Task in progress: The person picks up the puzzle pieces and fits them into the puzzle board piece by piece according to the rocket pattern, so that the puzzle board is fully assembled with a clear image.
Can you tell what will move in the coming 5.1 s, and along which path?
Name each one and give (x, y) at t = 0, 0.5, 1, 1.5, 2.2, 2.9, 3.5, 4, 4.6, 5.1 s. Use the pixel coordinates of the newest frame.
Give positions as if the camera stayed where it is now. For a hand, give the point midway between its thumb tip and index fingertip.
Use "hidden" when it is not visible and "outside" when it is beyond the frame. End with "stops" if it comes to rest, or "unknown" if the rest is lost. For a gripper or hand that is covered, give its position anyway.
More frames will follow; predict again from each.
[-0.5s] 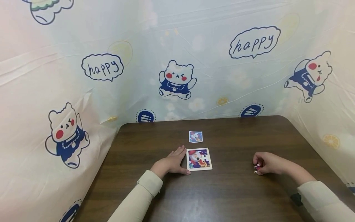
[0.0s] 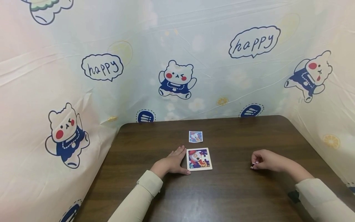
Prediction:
red and purple jigsaw piece: (254, 165) (248, 163) (242, 162) (237, 160) (230, 159) (222, 158) (213, 155) (206, 155) stops
right hand: (249, 166) (242, 162) (236, 160) (231, 159) (222, 158) (219, 154) (209, 152) (203, 153) (200, 154) (200, 155)

